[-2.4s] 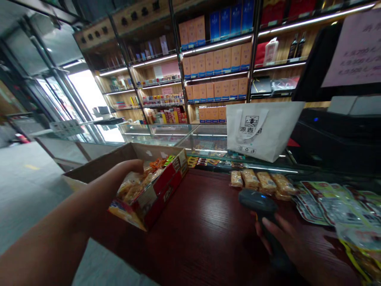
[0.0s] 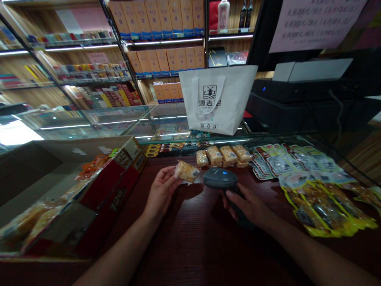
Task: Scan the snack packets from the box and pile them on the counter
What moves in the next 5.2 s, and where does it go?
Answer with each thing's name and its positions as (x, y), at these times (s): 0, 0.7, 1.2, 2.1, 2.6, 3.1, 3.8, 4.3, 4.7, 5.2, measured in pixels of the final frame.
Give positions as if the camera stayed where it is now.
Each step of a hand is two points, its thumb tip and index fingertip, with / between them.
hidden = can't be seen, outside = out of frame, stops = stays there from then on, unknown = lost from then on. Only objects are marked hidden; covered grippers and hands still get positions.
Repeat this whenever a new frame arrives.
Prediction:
clear-wrapped golden snack packet: (188, 172) (189, 172) (189, 165) (198, 153) (200, 152) (200, 153) (200, 157) stops
left hand: (179, 174)/(174, 169) (181, 174)/(177, 170) (180, 165)/(176, 161) (195, 147)/(192, 147) (201, 144)/(197, 149) (199, 144)/(196, 150) (118, 174)/(114, 159) unknown
right hand: (225, 192)/(225, 200) (225, 190)/(224, 199) (227, 186)/(225, 195) (226, 184)/(226, 193) (226, 183)/(226, 191) (226, 184)/(225, 190) (226, 190)/(227, 203) (225, 191)/(222, 197) (224, 189)/(222, 196) (225, 186)/(224, 192)

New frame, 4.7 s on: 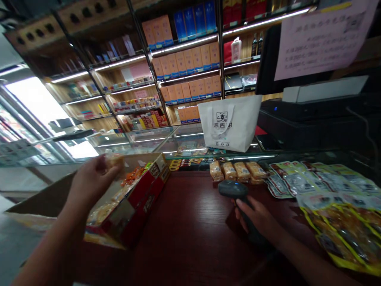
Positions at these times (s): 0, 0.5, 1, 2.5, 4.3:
clear-wrapped golden snack packet: hidden (204, 187) (205, 186) (220, 160) (242, 164)

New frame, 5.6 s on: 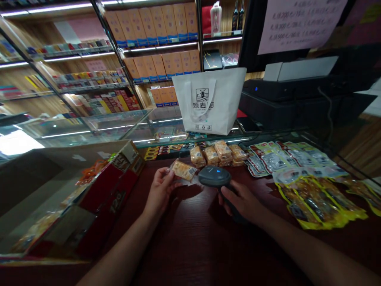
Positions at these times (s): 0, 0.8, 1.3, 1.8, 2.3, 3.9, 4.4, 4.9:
clear-wrapped golden snack packet: (183, 170) (181, 170) (182, 169) (187, 149) (206, 147) (204, 150) stops
clear-wrapped golden snack packet: hidden hidden hidden hidden hidden (38, 166) (174, 177) (180, 175)
left hand: (175, 173)/(169, 172) (173, 172)/(166, 171) (174, 172)/(167, 171) (180, 147)/(178, 149) (203, 140)/(199, 142) (65, 166)/(38, 169) (171, 170)/(170, 172) (174, 175)/(170, 173)

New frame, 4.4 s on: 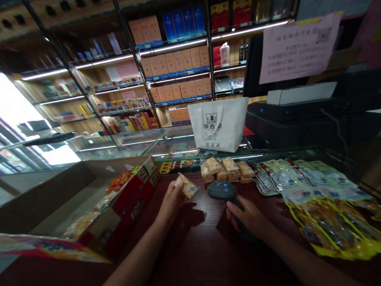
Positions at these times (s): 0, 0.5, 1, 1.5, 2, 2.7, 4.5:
clear-wrapped golden snack packet: (188, 187) (192, 186) (194, 187) (194, 185) (220, 155) (223, 159) (223, 159)
left hand: (185, 181)/(184, 183) (187, 186)/(183, 184) (189, 188)/(184, 184) (189, 186)/(184, 182) (217, 152)/(214, 153) (204, 164)/(202, 155) (156, 177)/(147, 170)

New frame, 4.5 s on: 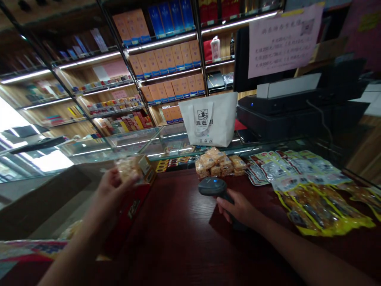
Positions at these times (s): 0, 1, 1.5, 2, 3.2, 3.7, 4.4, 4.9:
clear-wrapped golden snack packet: (129, 169) (188, 183) (188, 182) (188, 182) (234, 153) (236, 159) stops
left hand: (149, 177)/(140, 171) (183, 184)/(181, 180) (182, 184)/(180, 178) (183, 184)/(179, 179) (230, 148)/(231, 148) (182, 155)/(182, 157) unknown

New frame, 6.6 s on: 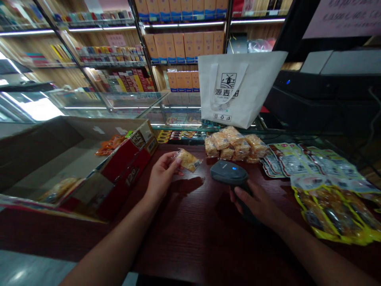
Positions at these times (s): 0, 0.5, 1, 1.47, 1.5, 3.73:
clear-wrapped golden snack packet: (188, 160) (190, 162) (193, 163) (205, 148) (210, 145) (259, 138)
left hand: (184, 159)/(180, 154) (185, 159)/(182, 156) (187, 160)/(183, 156) (201, 143)/(196, 140) (205, 140)/(201, 137) unknown
right hand: (232, 188)/(232, 198) (232, 188)/(233, 197) (232, 187)/(233, 197) (229, 189)/(229, 192) (229, 191)/(229, 193) (229, 192)/(225, 194)

